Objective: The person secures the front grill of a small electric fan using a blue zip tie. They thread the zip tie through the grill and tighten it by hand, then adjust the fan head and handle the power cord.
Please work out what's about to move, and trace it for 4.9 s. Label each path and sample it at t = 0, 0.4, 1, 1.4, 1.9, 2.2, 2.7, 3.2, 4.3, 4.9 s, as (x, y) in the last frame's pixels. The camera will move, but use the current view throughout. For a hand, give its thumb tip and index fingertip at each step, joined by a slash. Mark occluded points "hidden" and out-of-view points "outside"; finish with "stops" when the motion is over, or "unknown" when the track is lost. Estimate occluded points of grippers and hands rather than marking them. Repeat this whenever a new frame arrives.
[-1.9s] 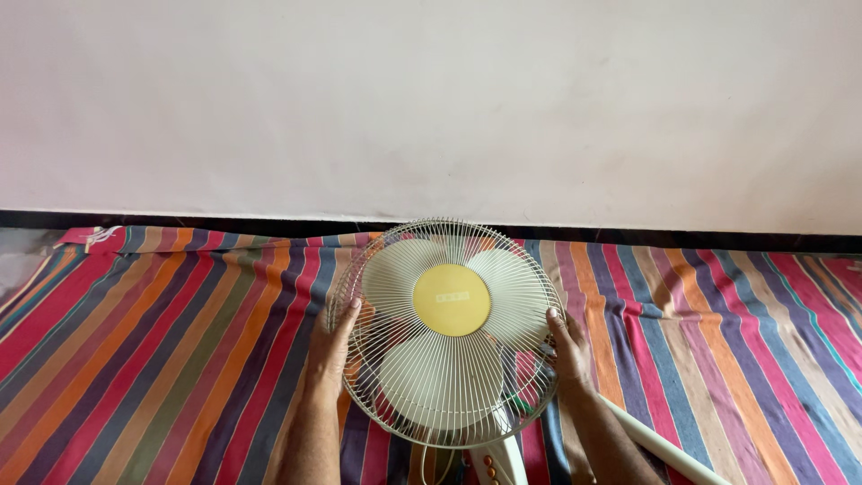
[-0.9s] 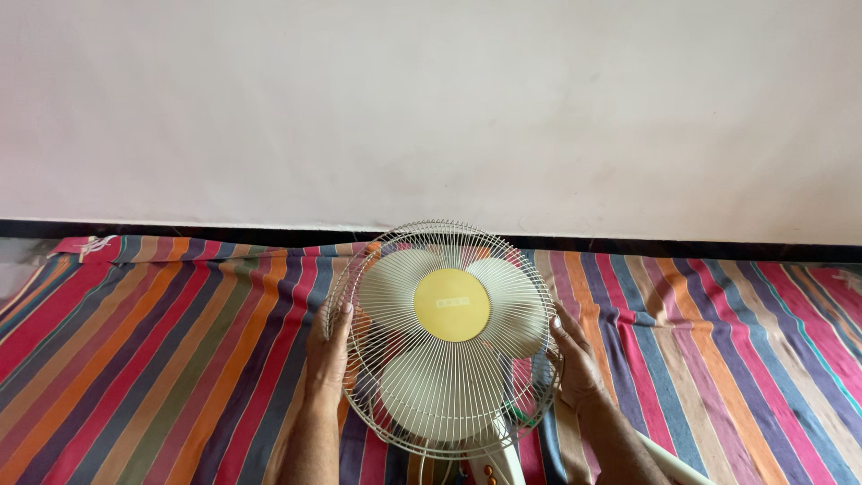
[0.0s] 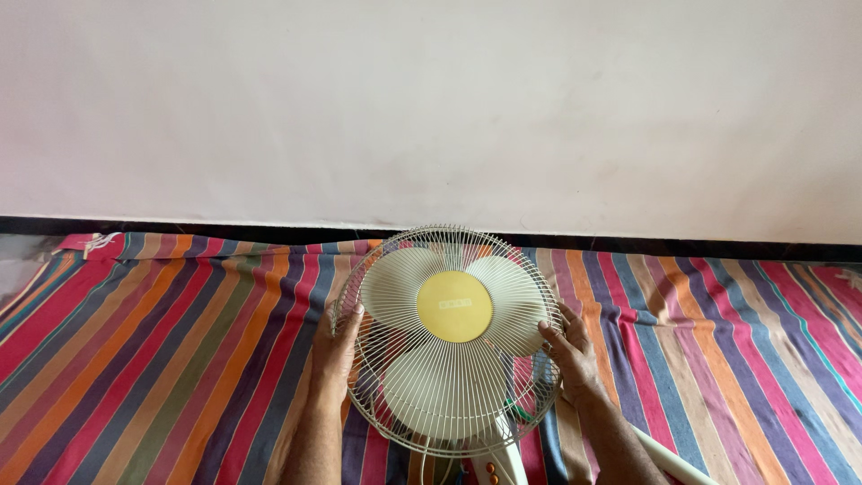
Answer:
left hand: (360, 308)/(345, 297) (362, 308)/(351, 301) (382, 355)/(364, 339) (375, 356)/(353, 353) (378, 362)/(327, 358) (385, 364)/(330, 354) (370, 358)/(343, 360) (372, 344)/(346, 351) (418, 319)/(409, 285) (388, 306)/(373, 276)
right hand: (543, 324)/(554, 304) (544, 324)/(538, 324) (547, 331)/(543, 332) (551, 340)/(554, 328) (546, 344)/(571, 325) (550, 346)/(571, 325) (554, 338)/(572, 332) (554, 325)/(567, 325) (480, 340)/(486, 301) (500, 324)/(514, 293)

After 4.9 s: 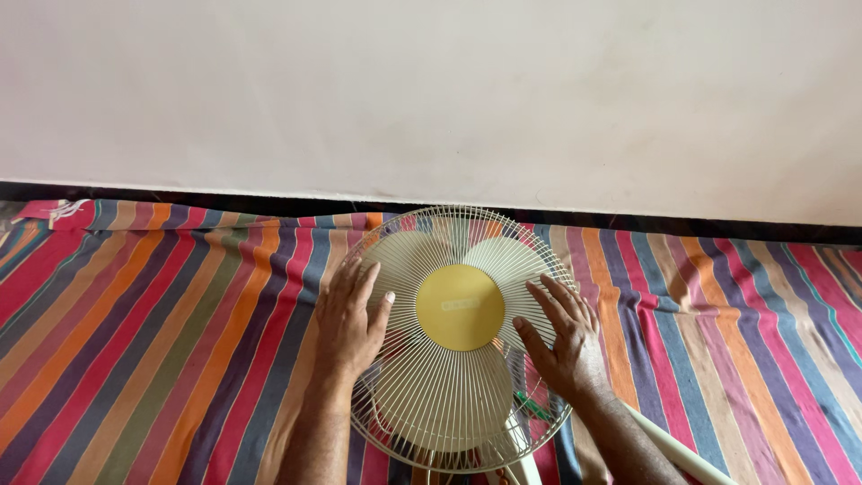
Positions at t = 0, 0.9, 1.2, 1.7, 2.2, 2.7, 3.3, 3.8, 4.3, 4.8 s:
left hand: (388, 297)/(372, 263) (446, 314)/(436, 273) (456, 314)/(443, 277) (423, 296)/(401, 261) (383, 288)/(332, 264) (372, 287)/(348, 274) (376, 291)/(340, 276) (371, 296)/(331, 274) (421, 300)/(394, 250) (481, 328)/(465, 283)
right hand: (517, 321)/(533, 284) (521, 319)/(537, 283) (524, 314)/(528, 272) (479, 322)/(492, 279) (538, 293)/(564, 256) (580, 299)/(566, 293) (580, 299)/(567, 293) (576, 296)/(568, 287) (561, 300)/(545, 306) (561, 307)/(547, 315)

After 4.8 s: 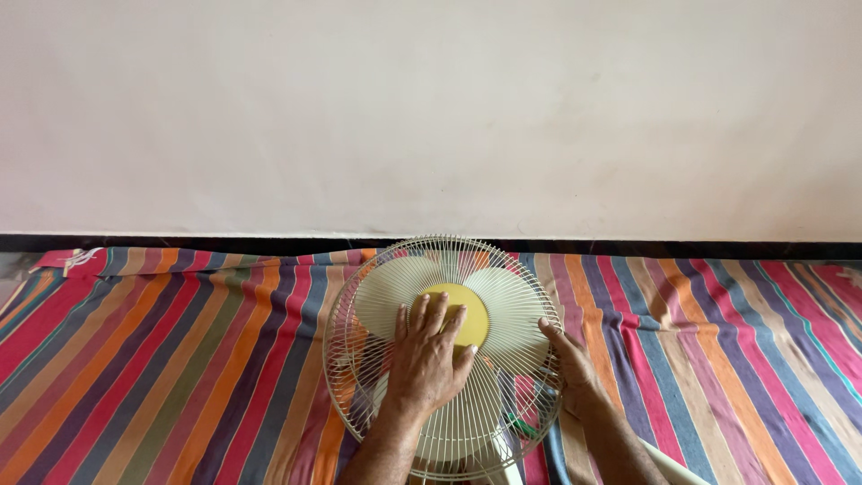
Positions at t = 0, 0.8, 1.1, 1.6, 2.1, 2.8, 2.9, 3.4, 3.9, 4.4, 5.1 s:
white electric fan with wire grill and yellow hub: (448, 353) (442, 348) (433, 353) (441, 348) (446, 347) (451, 347) (451, 344) (455, 347) (456, 345) (458, 341) (470, 330)
left hand: (472, 343)/(457, 304) (452, 335)/(433, 304) (432, 353)/(421, 317) (362, 318)/(313, 307) (358, 322)/(348, 320) (361, 318)/(351, 308) (354, 315)/(343, 302) (336, 313)/(330, 304) (358, 324)/(361, 329) (328, 339)/(364, 333) (476, 389)/(474, 369)
right hand: (546, 324)/(536, 333) (542, 342)/(540, 351) (554, 344)/(546, 343) (559, 339)/(547, 351) (554, 324)/(536, 338) (557, 325)/(543, 332) (558, 328)/(554, 325) (549, 330)/(561, 319) (547, 337)/(536, 345) (554, 341)/(533, 348) (563, 340)/(538, 351)

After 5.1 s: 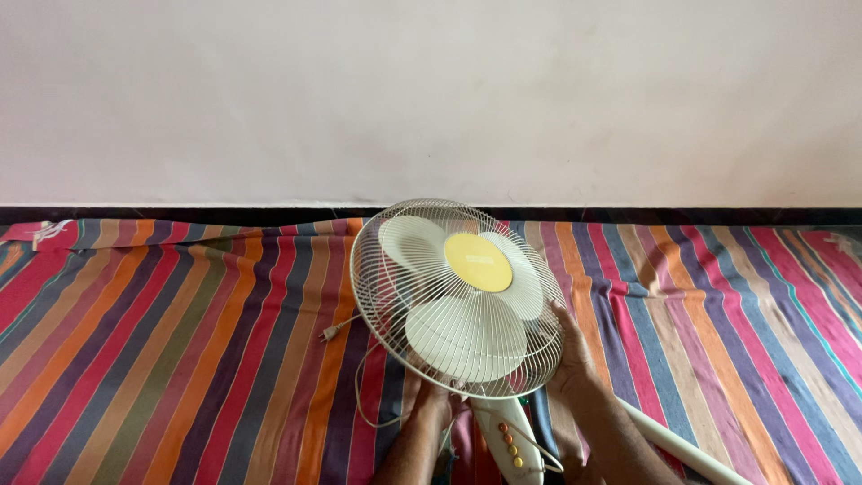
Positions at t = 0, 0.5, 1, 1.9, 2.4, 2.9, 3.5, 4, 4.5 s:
white electric fan with wire grill and yellow hub: (461, 299) (468, 289) (450, 301) (458, 296) (461, 304) (453, 303) (457, 307) (462, 311) (444, 311)
left hand: (468, 356)/(465, 337) (479, 353)/(464, 332) (458, 365)/(445, 355) (365, 321)/(353, 320) (435, 269)/(387, 234) (400, 301)/(361, 263) (379, 294)/(348, 265) (369, 293)/(355, 261) (333, 295)/(329, 267)
right hand: (554, 306)/(529, 318) (554, 308)/(528, 312) (548, 307)/(526, 315) (536, 323)/(528, 337) (533, 325)/(517, 341) (540, 318)/(530, 329) (550, 315)/(532, 322) (557, 321)/(537, 326) (545, 303)/(529, 315)

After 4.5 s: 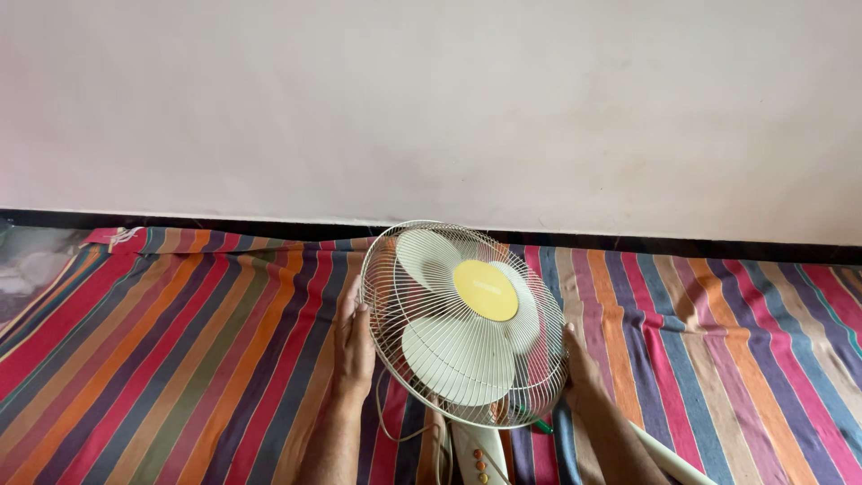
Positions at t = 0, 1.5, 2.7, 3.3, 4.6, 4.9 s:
white electric fan with wire grill and yellow hub: (466, 325) (426, 327) (431, 323) (430, 327) (459, 325) (473, 325)
left hand: (360, 301)/(359, 275) (354, 310)/(327, 310) (361, 305)/(319, 305) (360, 306)/(326, 310) (398, 291)/(374, 273) (423, 285)/(389, 272)
right hand: (569, 325)/(553, 336) (544, 316)/(549, 310) outside outside/(429, 483) (436, 293)/(438, 288) (453, 293)/(453, 288)

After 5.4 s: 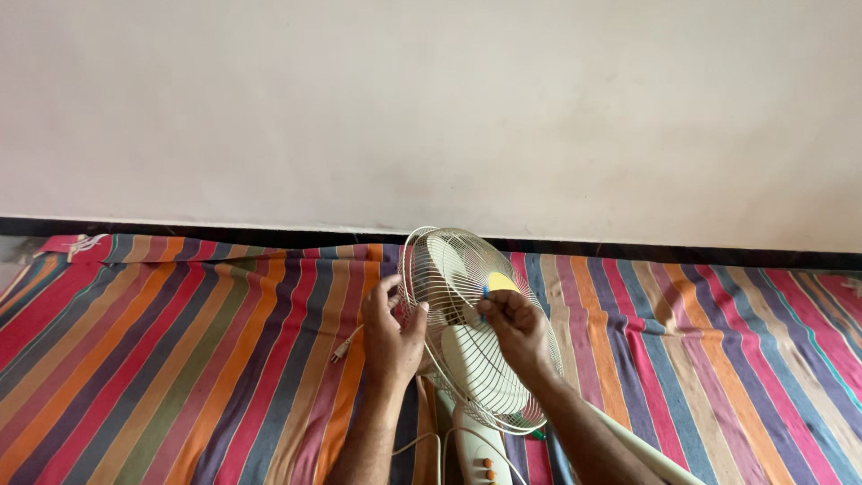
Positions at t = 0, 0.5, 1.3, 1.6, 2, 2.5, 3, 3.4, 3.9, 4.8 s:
blue zip tie: (485, 294) (565, 363) (557, 352) (562, 339) (431, 277) (426, 276) (415, 278) (426, 282) (424, 285) (418, 284)
left hand: (426, 304)/(396, 277) (438, 284)/(407, 266) (427, 280)/(410, 274) (423, 282)/(412, 270) (409, 283)/(405, 269) (407, 299)/(406, 289) (407, 302)/(408, 297) (408, 301)/(411, 298) (411, 304)/(411, 301) (405, 299)/(409, 307)
right hand: (485, 305)/(482, 301) (564, 356)/(560, 364) (553, 356)/(549, 360) (556, 337)/(551, 337) (446, 285)/(446, 278) (438, 288)/(432, 286) (439, 282)/(427, 286) (427, 288)/(423, 280) (423, 289)/(426, 286) (416, 295)/(418, 288)

